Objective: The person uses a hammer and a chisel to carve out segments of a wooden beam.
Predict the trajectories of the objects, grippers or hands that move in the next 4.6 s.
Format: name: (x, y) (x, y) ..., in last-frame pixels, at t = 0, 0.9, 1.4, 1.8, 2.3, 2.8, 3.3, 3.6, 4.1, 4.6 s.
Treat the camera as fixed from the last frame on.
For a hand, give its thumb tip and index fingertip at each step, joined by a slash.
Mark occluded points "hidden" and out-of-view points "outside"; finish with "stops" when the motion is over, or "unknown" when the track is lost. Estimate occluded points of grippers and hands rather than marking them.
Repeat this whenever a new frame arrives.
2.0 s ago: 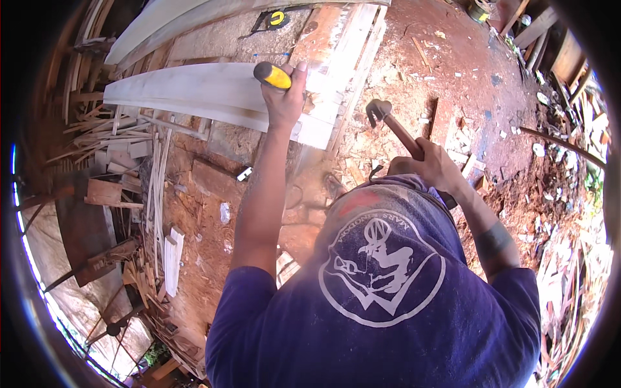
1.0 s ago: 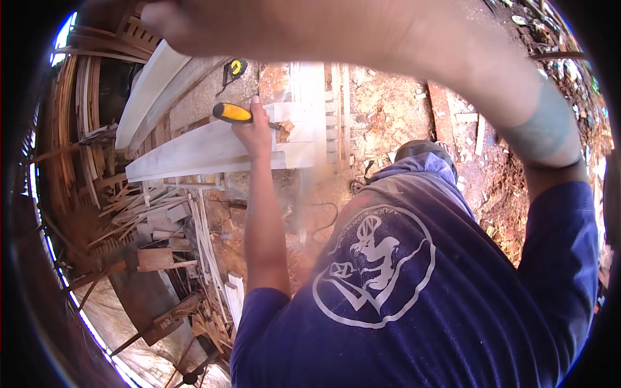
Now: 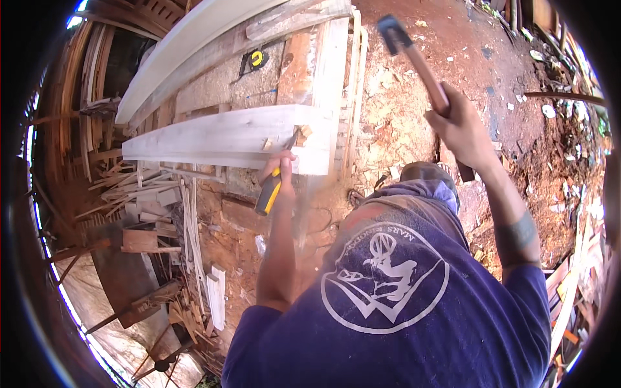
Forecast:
yellow and black handled chisel: (278, 173) (265, 139) (260, 140) (254, 135) (266, 121) (268, 123) (267, 111) (292, 168) (304, 130) (348, 131)
claw hammer with wooden handle: (429, 85) (365, 101) (203, 123) (160, 116) (285, 107) (299, 107) (396, 108) (410, 117) (474, 145) (465, 141)
left hand: (284, 147)/(288, 156) (275, 116)/(277, 130) (271, 122)/(272, 126) (268, 118)/(270, 126) (278, 107)/(274, 108) (282, 104)/(278, 105) (284, 97)/(279, 116) (312, 141)/(303, 156) (316, 113)/(313, 132) (356, 118)/(344, 129)
right hand: (431, 106)/(433, 93) (388, 125)/(388, 118) (304, 124)/(288, 91) (282, 104)/(262, 77) (317, 102)/(302, 79) (351, 108)/(333, 92) (405, 136)/(407, 131) (406, 143)/(419, 140) (459, 157)/(466, 161) (451, 152)/(458, 154)

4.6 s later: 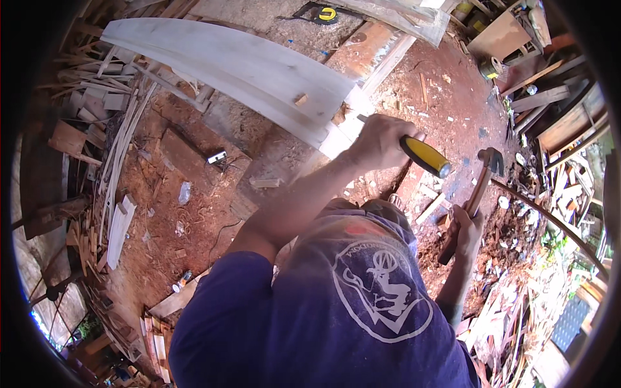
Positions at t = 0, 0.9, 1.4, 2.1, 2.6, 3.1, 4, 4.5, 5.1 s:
yellow and black handled chisel: (408, 146) (335, 87) (333, 85) (333, 77) (405, 153) (393, 153) (396, 144) (394, 143) (296, 47)
claw hammer with wooden handle: (473, 204) (503, 151) (531, 66) (469, 176) (465, 220) (445, 231) (476, 266) (438, 228) (430, 230)
left hand: (423, 142)/(406, 143) (363, 87)/(349, 99) (359, 82)/(346, 93) (351, 75)/(341, 92) (412, 150)/(407, 149) (398, 150)/(398, 146) (400, 144)/(397, 140) (398, 147)/(392, 141) (330, 47)/(316, 65)
right hand: (458, 205)/(461, 209) (524, 116)/(531, 109) (506, 130)/(503, 105) (460, 192)/(462, 189) (453, 220)/(454, 223) (435, 229)/(436, 231) (468, 249)/(463, 249) (426, 220)/(422, 222) (420, 229)/(420, 228)

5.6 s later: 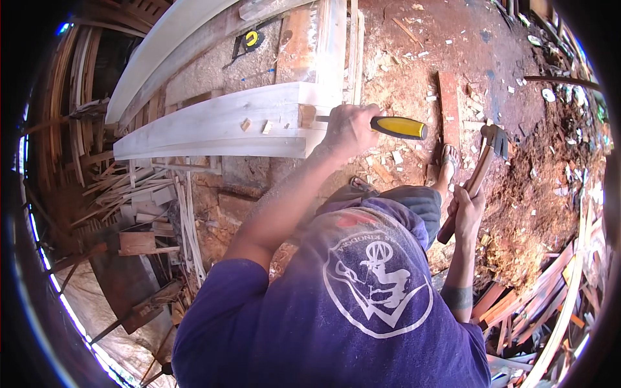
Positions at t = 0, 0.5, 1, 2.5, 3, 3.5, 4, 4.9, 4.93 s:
yellow and black handled chisel: (374, 124) (375, 118) (375, 116) (377, 132) (374, 127) (373, 125) (371, 131) (236, 104) (210, 110)
claw hammer with wooden handle: (475, 182) (525, 216) (478, 189) (474, 180) (535, 207) (456, 176) (485, 191) (470, 182) (474, 182)
left hand: (377, 127)/(380, 118) (378, 121)/(381, 112) (380, 114)/(379, 111) (376, 135)/(378, 125) (376, 130)/(378, 121) (376, 127)/(376, 120) (369, 133)/(371, 124) (288, 106)/(293, 107) (233, 96)/(241, 107)
right hand: (459, 186)/(461, 187) (517, 193)/(512, 199) (465, 188)/(463, 188) (458, 180)/(464, 184) (525, 193)/(527, 190) (449, 188)/(449, 184) (466, 194)/(466, 190) (451, 186)/(453, 184) (457, 187)/(459, 185)

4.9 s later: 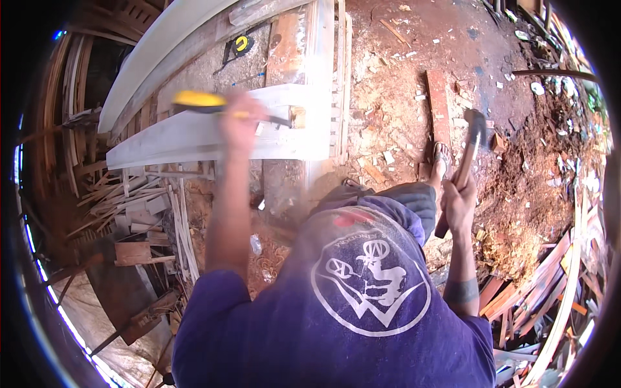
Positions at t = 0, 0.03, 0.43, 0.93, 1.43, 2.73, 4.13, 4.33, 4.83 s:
yellow and black handled chisel: (227, 106) (202, 112) (242, 105) (247, 109) (237, 138) (258, 113) (258, 125) (263, 124) (254, 103)
claw hammer with wooden handle: (462, 175) (466, 174) (463, 129) (442, 90) (416, 77) (402, 86) (310, 86) (375, 55) (411, 63)
left hand: (278, 107)/(283, 107) (224, 98)/(231, 108) (264, 90)/(257, 108) (270, 97)/(262, 114) (230, 119)/(236, 132) (282, 97)/(271, 116) (279, 110)/(280, 114) (285, 106)/(279, 121) (279, 87)/(271, 104)
right hand: (443, 180)/(445, 177) (449, 181)/(451, 179) (447, 141)/(454, 143) (433, 109)/(440, 108) (416, 103)/(429, 100) (419, 109)/(421, 99) (364, 89)/(348, 73) (411, 88)/(401, 74) (431, 91)/(433, 84)

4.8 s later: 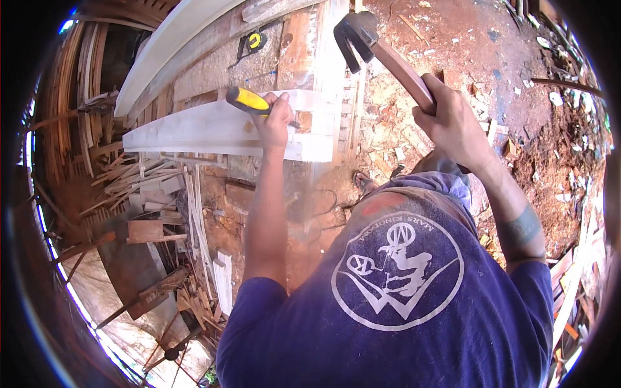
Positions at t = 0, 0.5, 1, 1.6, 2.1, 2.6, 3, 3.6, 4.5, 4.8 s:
yellow and black handled chisel: (262, 108) (261, 122) (262, 123) (271, 160) (268, 122) (267, 119) (273, 117) (277, 96) (283, 156) (286, 135)
claw hammer with wooden handle: (408, 80) (154, 13) (118, 19) (409, 72) (369, 91) (295, 105) (284, 91) (420, 97) (378, 146) (382, 131)
left hand: (286, 93)/(278, 109) (284, 108)/(278, 123) (288, 109)/(286, 119) (288, 133)/(287, 146) (288, 106)/(283, 124) (289, 104)/(284, 122) (294, 107)/(288, 123) (293, 88)/(290, 105) (295, 160)/(298, 166) (295, 138)/(298, 144)
right hand: (425, 109)/(429, 101) (292, 39)/(272, 16) (290, 83)/(262, 38) (422, 104)/(423, 96) (400, 115)/(393, 106) (341, 103)/(322, 74) (335, 99)/(322, 68) (425, 114)/(427, 106) (377, 172)/(370, 157) (378, 146)/(385, 144)

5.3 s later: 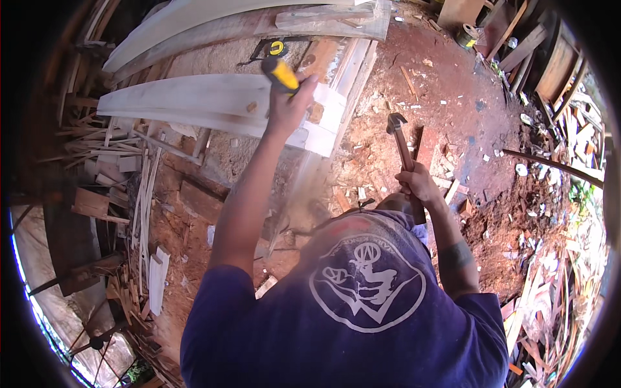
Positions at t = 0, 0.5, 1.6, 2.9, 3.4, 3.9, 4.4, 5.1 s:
yellow and black handled chisel: (288, 84) (312, 73) (314, 79) (331, 67) (263, 87) (286, 84) (298, 81) (300, 83)
claw hammer with wooden handle: (407, 163) (413, 145) (438, 47) (442, 185) (449, 172) (429, 150) (379, 27) outside
left hand: (312, 78)/(303, 97) (327, 73)/(320, 84) (331, 81)/(319, 88) (352, 84)/(335, 90) (290, 80)/(281, 94) (309, 80)/(298, 94) (320, 81)/(309, 91) (321, 86)/(309, 95)
right hand: (398, 174)/(403, 175) (413, 158)/(419, 152) (440, 68)/(450, 62) (432, 190)/(434, 193) (436, 180)/(439, 180) (420, 166)/(424, 167) (404, 92)/(409, 70) (415, 76)/(414, 60)

